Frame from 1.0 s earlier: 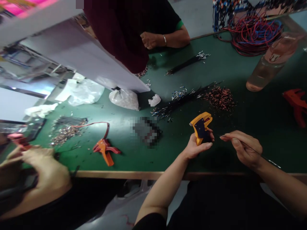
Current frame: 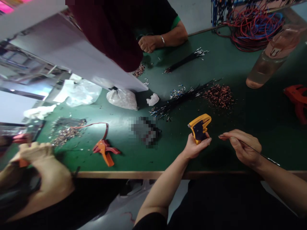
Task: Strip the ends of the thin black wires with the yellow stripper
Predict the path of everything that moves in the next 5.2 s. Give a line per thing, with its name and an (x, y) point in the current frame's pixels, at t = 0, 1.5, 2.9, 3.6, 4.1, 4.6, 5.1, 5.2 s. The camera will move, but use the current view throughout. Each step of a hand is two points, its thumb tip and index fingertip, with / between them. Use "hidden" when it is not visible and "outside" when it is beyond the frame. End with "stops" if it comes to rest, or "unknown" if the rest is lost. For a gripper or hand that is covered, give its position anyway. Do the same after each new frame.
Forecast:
yellow and navy wire stripper: (199, 129) (205, 127) (208, 131) (206, 129) (192, 123) (202, 126) (199, 127) (199, 127)
thin black wire: (249, 147) hidden (243, 118) (243, 119) (253, 128) (237, 152) stops
left hand: (212, 140)/(209, 139) (212, 148)/(217, 138) (215, 152)/(218, 142) (217, 143)/(209, 147) (206, 138)/(207, 129) (214, 146)/(214, 133) (214, 140)/(211, 137) (214, 139)/(210, 139)
right hand: (230, 138)/(220, 136) (242, 112)/(241, 118) (238, 115)/(234, 120) (239, 116)/(233, 120) (237, 124)/(231, 122) (224, 141)/(214, 138) stops

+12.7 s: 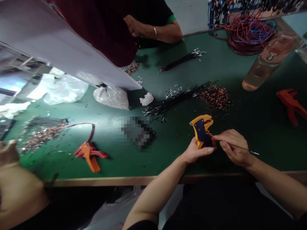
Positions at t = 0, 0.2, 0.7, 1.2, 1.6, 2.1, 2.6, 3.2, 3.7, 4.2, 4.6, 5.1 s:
yellow and navy wire stripper: (201, 130) (200, 130) (200, 132) (200, 132) (197, 125) (195, 125) (190, 124) (190, 126) (196, 127) stops
thin black wire: (234, 145) (233, 146) (232, 148) (238, 150) (238, 139) (223, 136) (232, 129) (223, 108) (220, 110) (220, 110) (218, 111) (217, 110)
left hand: (215, 150)/(214, 141) (215, 149)/(213, 142) (215, 146)/(210, 145) (214, 143)/(205, 149) (211, 140)/(208, 134) (206, 142)/(208, 134) (204, 140)/(203, 131) (203, 147)/(205, 133) (206, 149)/(208, 136) (207, 147)/(207, 137) (207, 143)/(204, 138) (210, 141)/(203, 141)
right hand: (221, 141)/(212, 140) (220, 143)/(211, 141) (218, 145)/(211, 142) (224, 144)/(215, 144) (224, 138)/(216, 138) (217, 136)/(215, 139) (225, 132)/(222, 128) (226, 104)/(221, 106) (220, 105)/(220, 108) (219, 105)/(219, 109) (216, 105)/(216, 111) (215, 102)/(211, 110)

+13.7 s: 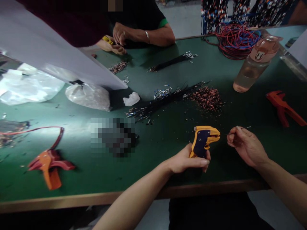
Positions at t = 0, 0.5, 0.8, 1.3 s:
thin black wire: (232, 133) (232, 135) (226, 137) (222, 140)
left hand: (210, 165)/(208, 161) (212, 165)/(205, 166) (214, 170)/(205, 172) (215, 160)/(203, 166)
right hand: (236, 127)/(231, 134) (235, 128)/(231, 135) (226, 132)/(223, 140) (218, 140)/(216, 150)

